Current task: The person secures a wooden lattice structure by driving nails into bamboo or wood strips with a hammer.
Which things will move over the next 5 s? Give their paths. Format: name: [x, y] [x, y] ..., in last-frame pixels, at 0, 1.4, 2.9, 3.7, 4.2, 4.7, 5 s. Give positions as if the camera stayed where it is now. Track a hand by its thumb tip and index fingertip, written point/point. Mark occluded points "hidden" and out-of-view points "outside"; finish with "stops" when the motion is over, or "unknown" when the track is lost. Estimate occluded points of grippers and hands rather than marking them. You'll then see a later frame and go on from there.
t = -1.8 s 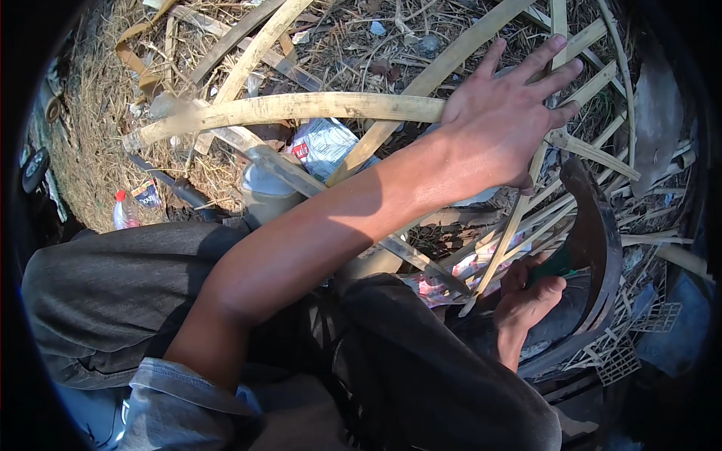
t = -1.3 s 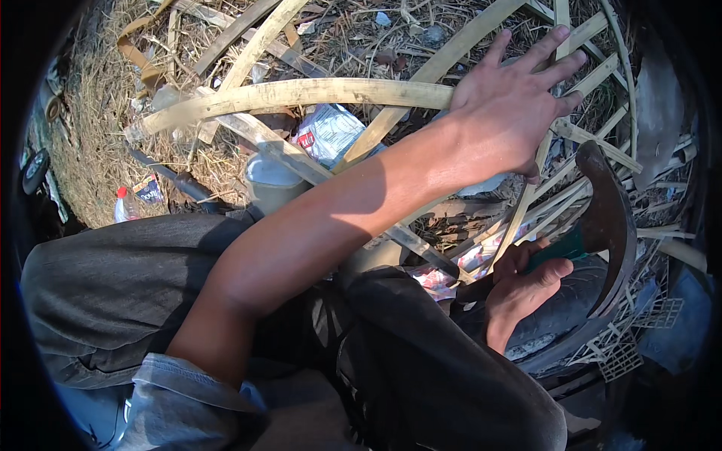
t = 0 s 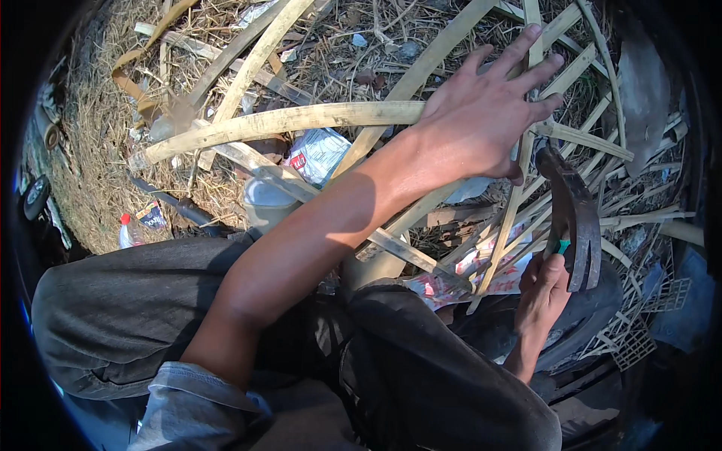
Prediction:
claw hammer with green and black handle: [565, 235] [547, 220] [486, 223] [502, 186] [531, 213] [528, 206] [522, 215]
left hand: [519, 160]/[559, 102] [506, 120]/[511, 115] [510, 131]/[526, 125] [510, 123]/[523, 121] [513, 125]/[524, 120] stops
right hand: [552, 253]/[531, 263] [530, 244]/[497, 253] [462, 255]/[469, 233] [478, 207]/[471, 198] [514, 239]/[475, 237] [498, 217]/[480, 215] [509, 246]/[469, 238]

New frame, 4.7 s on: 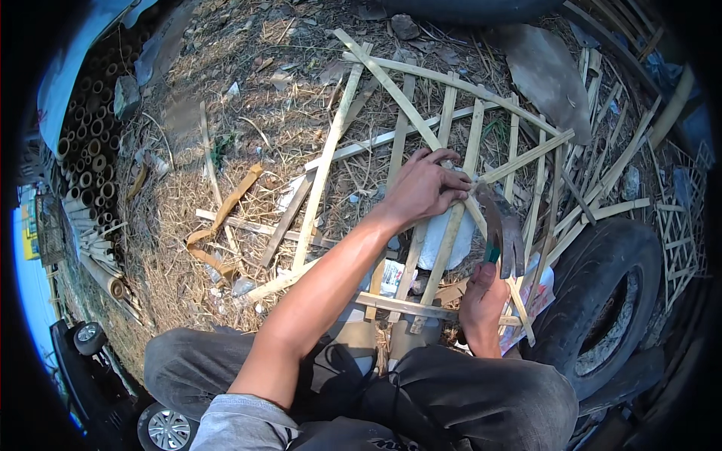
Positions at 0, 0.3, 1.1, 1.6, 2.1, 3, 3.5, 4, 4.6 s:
claw hammer with green and black handle: [495, 241] [492, 249] [487, 243] [504, 241] [504, 243] [508, 247] [515, 253] [516, 252] [486, 243]
right hand: [477, 261]/[471, 268] [488, 272]/[472, 286] [482, 263]/[473, 274] [494, 260]/[479, 283] [495, 259]/[480, 282] [498, 262]/[480, 284] [506, 265]/[485, 285] [509, 270]/[484, 287] [489, 262]/[477, 278]

